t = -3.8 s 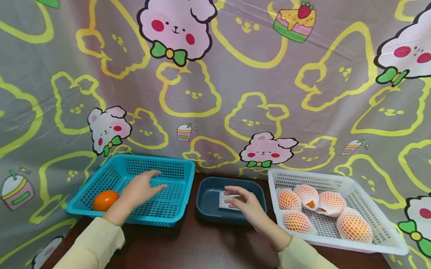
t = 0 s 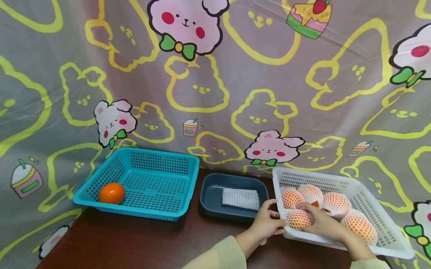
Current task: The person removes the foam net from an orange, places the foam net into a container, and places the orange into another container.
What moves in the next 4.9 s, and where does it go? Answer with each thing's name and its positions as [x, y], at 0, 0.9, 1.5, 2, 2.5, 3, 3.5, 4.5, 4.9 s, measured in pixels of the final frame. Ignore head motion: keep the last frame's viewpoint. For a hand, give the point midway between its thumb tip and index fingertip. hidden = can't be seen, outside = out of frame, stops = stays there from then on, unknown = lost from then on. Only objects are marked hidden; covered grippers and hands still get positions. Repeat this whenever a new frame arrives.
orange: [298, 220] [305, 219] [308, 218] [315, 216] [317, 213] [308, 214] [297, 220] [269, 238] [259, 244]
white foam net: [298, 220] [303, 219] [306, 218] [312, 216] [315, 213] [306, 214] [296, 220] [267, 239] [258, 244]
left hand: [284, 211] [284, 211] [284, 211] [284, 211] [283, 212] [280, 212] [268, 216] [246, 226] [245, 229]
right hand: [296, 219] [302, 218] [305, 215] [308, 210] [310, 206] [301, 208] [289, 213] [260, 231] [250, 238]

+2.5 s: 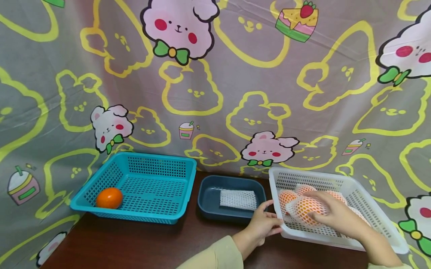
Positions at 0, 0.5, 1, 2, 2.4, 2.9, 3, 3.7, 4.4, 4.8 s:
orange: [310, 210] [301, 211] [288, 217] [261, 236] [252, 242] [246, 244] [245, 244] [242, 241] [236, 238] [235, 242]
white foam net: [308, 210] [298, 211] [286, 217] [258, 236] [250, 242] [245, 244] [244, 244] [242, 241] [236, 237] [236, 240]
left hand: [279, 211] [276, 212] [264, 216] [243, 226] [242, 230] [241, 236] [240, 236] [235, 235] [237, 229] [236, 232]
right hand: [305, 204] [296, 206] [285, 212] [257, 230] [247, 237] [243, 239] [242, 239] [242, 236] [237, 231] [237, 233]

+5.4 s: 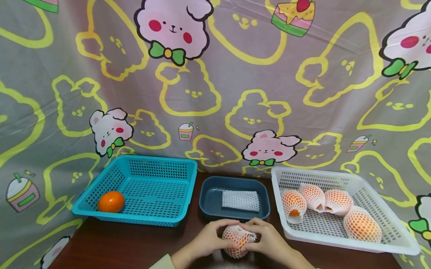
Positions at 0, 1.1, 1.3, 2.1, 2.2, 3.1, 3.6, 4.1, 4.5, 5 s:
orange: [236, 241] [235, 245] [236, 246] [235, 248] [235, 248] [234, 251] stops
white foam net: [238, 241] [236, 243] [236, 244] [236, 245] [236, 246] stops
left hand: [238, 232] [235, 239] [235, 239] [234, 238] [234, 237] [236, 242] [233, 241] [237, 243] [239, 247] [237, 247]
right hand: [239, 238] [241, 241] [242, 240] [241, 243] [241, 242] [239, 243] [239, 244] [236, 246] [241, 247] [237, 247]

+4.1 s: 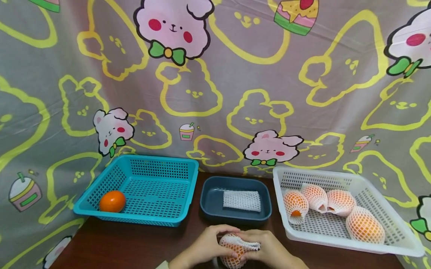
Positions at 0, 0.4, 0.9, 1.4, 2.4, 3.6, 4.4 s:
white foam net: [235, 248] [237, 250] [237, 250] [236, 248] [235, 249] [233, 247] [231, 236]
left hand: [239, 243] [240, 248] [238, 247] [239, 244] [231, 241] [230, 241] [230, 250]
right hand: [237, 247] [242, 248] [238, 247] [240, 245] [239, 245] [232, 242] [237, 231]

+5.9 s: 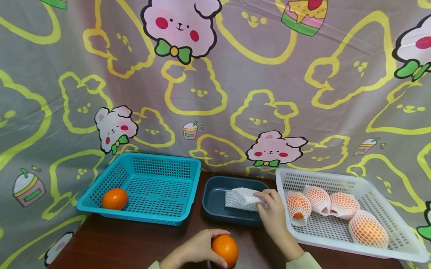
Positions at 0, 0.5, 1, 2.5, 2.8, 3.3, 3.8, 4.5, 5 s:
orange: [224, 251] [224, 251] [223, 251] [223, 232] [211, 217] [192, 203] [167, 196] [147, 196] [137, 200]
white foam net: [246, 199] [240, 204] [236, 206] [239, 209] [244, 210] stops
left hand: [229, 250] [228, 249] [229, 249] [228, 226] [217, 210] [196, 196] [173, 191] [152, 194] [143, 197]
right hand: [257, 199] [238, 210] [237, 209] [231, 203] [223, 201] [208, 202] [199, 200] [191, 201] [188, 203]

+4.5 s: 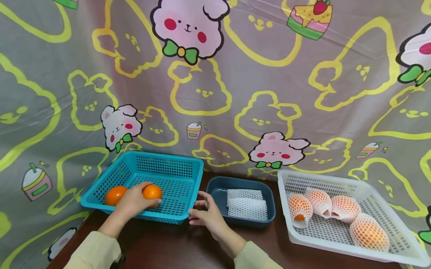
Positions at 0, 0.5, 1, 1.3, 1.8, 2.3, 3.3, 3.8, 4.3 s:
orange: [152, 194] [142, 198] [142, 199] [142, 199] [143, 200] [142, 200] [139, 204] stops
left hand: [155, 192] [146, 196] [146, 200] [145, 201] [145, 200] [145, 199] [160, 187] [177, 187] [194, 189]
right hand: [193, 200] [191, 202] [191, 202] [191, 201] [192, 201] [192, 201] [202, 195] [219, 191] [237, 194]

